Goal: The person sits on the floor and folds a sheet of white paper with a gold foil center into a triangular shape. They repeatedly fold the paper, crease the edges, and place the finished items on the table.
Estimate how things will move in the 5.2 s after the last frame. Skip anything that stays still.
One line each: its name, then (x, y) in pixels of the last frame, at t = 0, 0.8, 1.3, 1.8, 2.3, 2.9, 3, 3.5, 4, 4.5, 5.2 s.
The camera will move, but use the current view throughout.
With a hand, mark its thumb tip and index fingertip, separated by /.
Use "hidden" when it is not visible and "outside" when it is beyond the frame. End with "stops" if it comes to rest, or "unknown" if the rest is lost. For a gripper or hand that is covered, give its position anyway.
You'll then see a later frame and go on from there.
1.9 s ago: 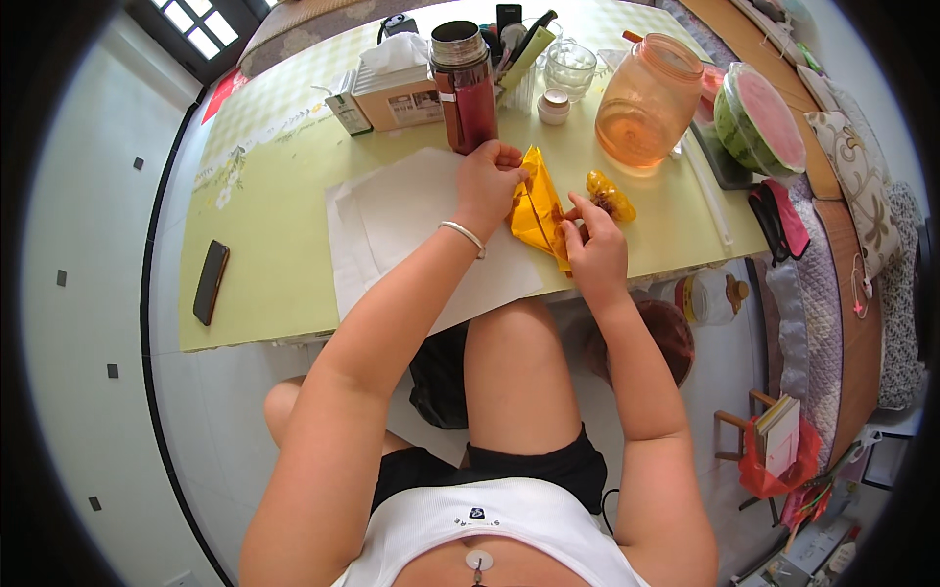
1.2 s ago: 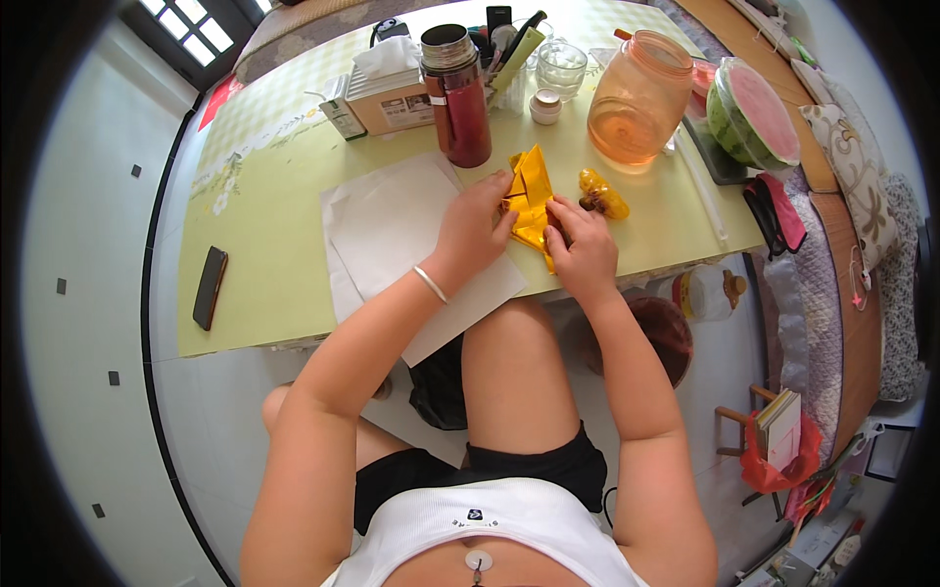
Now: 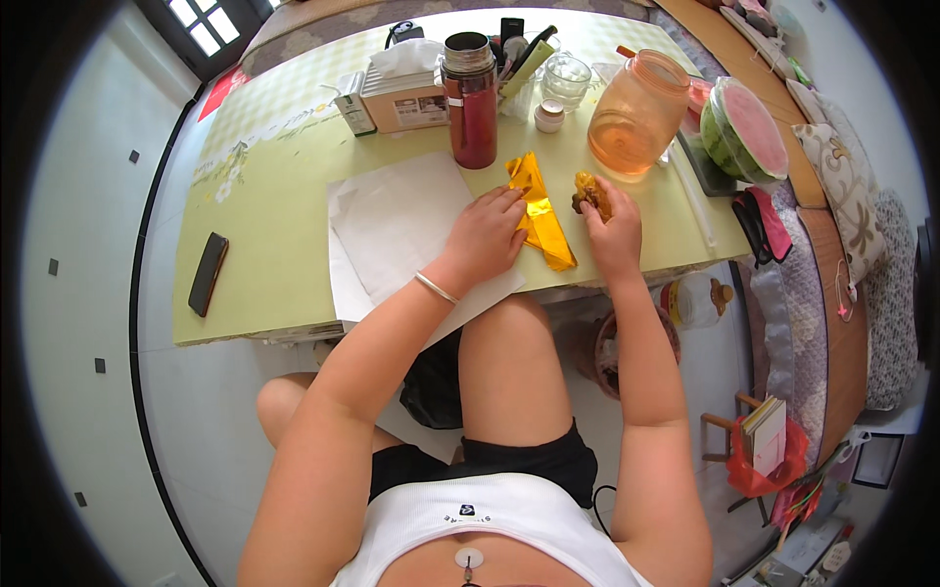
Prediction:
small crumpled amber wrapper: (590, 194) (542, 209) stops
white-backed gold foil sheet: (411, 238) (421, 250) (426, 256) (425, 243) (428, 255) (429, 260) (431, 261) (424, 266) (418, 262) (422, 270) (407, 257)
left hand: (520, 229)/(522, 202) (421, 379)/(425, 299) (364, 318)/(367, 308) (359, 267)/(334, 237) (361, 273)/(342, 241) (361, 274)/(362, 259) (362, 274)/(362, 262) (359, 285)/(359, 276) (357, 289)/(356, 279) (358, 288)/(358, 279) (346, 292)/(316, 262)
right hand: (582, 206)/(596, 178) (489, 316)/(454, 269) (477, 277)/(462, 263) (468, 237)/(488, 248) (472, 251)/(490, 260) (482, 268)/(494, 271) (482, 270)/(494, 273) (480, 269)/(490, 270) (473, 264)/(484, 265) (475, 268)/(487, 270) (469, 254)/(471, 238)

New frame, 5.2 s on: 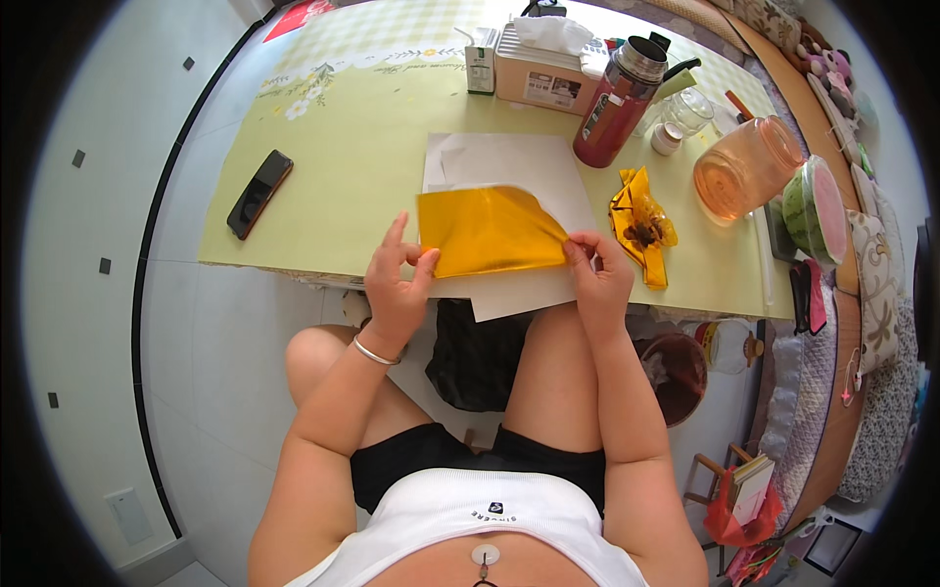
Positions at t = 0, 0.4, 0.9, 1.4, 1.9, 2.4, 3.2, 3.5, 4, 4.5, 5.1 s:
white-backed gold foil sheet: (491, 232) (506, 253) (499, 240) (498, 240) (498, 240) (498, 236) (497, 240) (498, 237) (497, 236) (507, 255) (502, 243)
left hand: (428, 253)/(406, 212) (437, 273)/(440, 253) (437, 262)/(436, 231) (433, 262)/(440, 246) (434, 260)/(446, 237) (474, 338)/(479, 268) (450, 235)/(436, 211) (440, 236)/(428, 221) (440, 224)/(444, 222) (449, 266)/(445, 256) (439, 229)/(448, 226)
right hand: (569, 249)/(576, 235) (574, 259)/(578, 254) (562, 242)/(568, 229) (560, 240)/(561, 232) (558, 241)/(561, 232) (502, 321)/(510, 254) (549, 238)/(569, 198) (549, 235)/(570, 196) (558, 210)/(553, 212) (564, 226)/(560, 232) (563, 220)/(559, 226)

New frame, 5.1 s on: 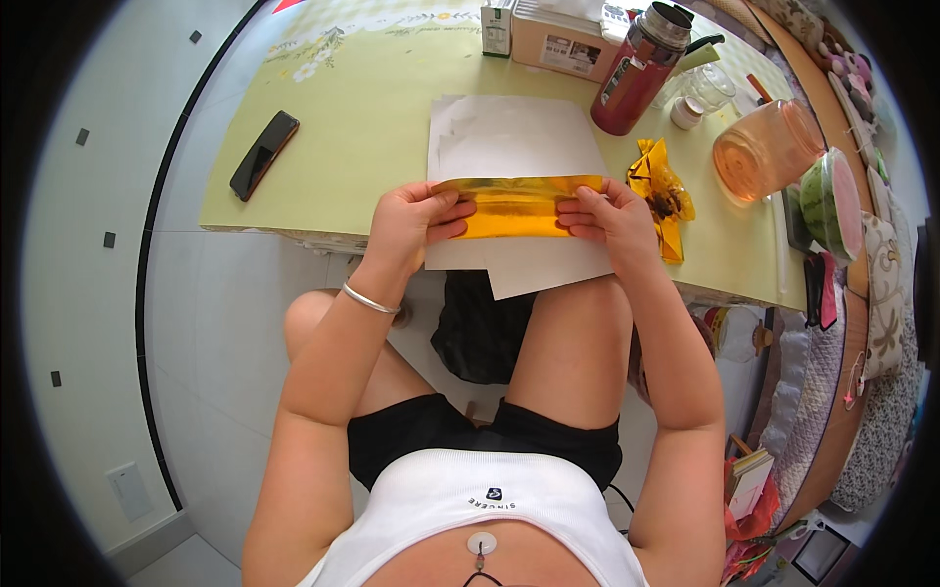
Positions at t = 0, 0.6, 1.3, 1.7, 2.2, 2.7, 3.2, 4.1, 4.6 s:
white-backed gold foil sheet: (515, 205) (516, 225) (518, 243) (517, 244) (515, 247) (515, 248) (513, 250) (525, 250) (505, 248)
left hand: (449, 189)/(459, 186) (449, 213)/(444, 217) (456, 247)/(442, 249) (462, 257)/(447, 249) (456, 254)/(442, 248) (456, 247)/(441, 247) (455, 241)/(439, 246) (481, 256)/(522, 249) (438, 273)/(461, 233)
right hand: (580, 185)/(575, 191) (580, 215)/(578, 217) (576, 224)/(578, 237) (574, 237)/(575, 245) (578, 247)/(583, 255) (579, 250)/(591, 255) (582, 253)/(594, 260) (553, 275)/(557, 229) (552, 281)/(554, 239)

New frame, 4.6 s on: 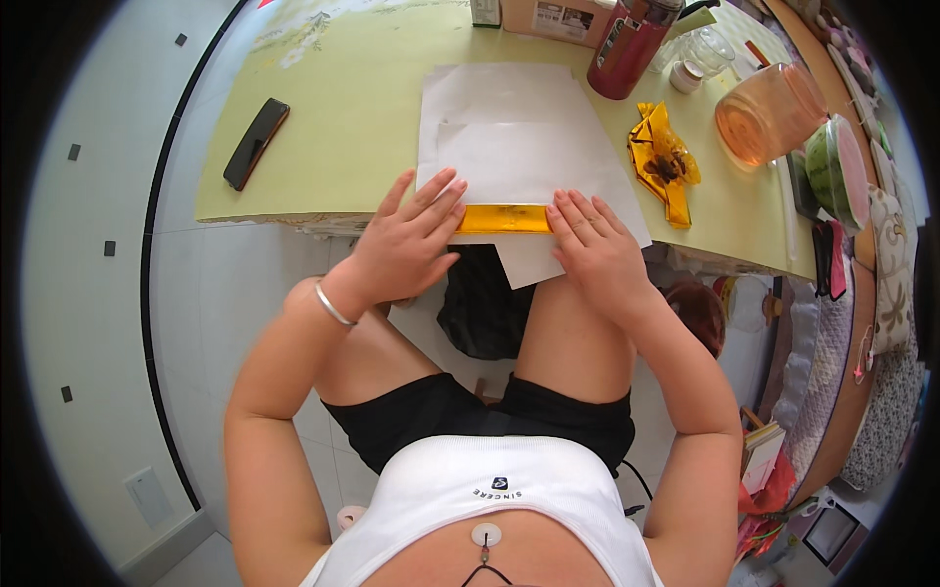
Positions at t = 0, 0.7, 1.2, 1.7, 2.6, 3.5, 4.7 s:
white-backed gold foil sheet: (507, 219) (517, 208) (509, 199) (489, 178) (518, 169) (499, 164) (501, 152)
white paper sheet: (536, 247) (536, 247) (536, 247) (542, 207) (538, 187) stops
left hand: (439, 248)/(461, 204) (490, 220)/(499, 194) (481, 223)/(495, 193) (473, 195)/(497, 194) (459, 170)/(453, 166) (535, 241)/(517, 165) (489, 182)/(489, 177)
right hand: (557, 251)/(557, 207) (554, 224)/(550, 201) (561, 221)/(555, 199) (587, 214)/(574, 193) (564, 149)/(573, 158) (556, 136)/(571, 144) (560, 188)/(558, 187)

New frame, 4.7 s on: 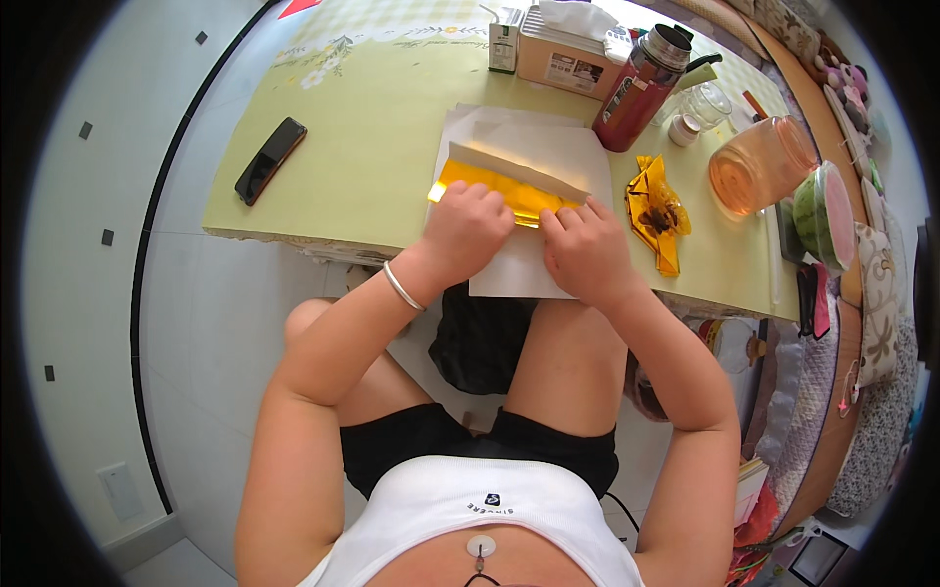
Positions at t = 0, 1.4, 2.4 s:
white-backed gold foil sheet: (505, 197) (492, 205) (489, 226)
left hand: (492, 224)/(493, 220) (504, 220)/(493, 230) (443, 259)/(453, 232)
right hand: (558, 234)/(556, 233) (502, 295)/(519, 221) (526, 306)/(510, 254)

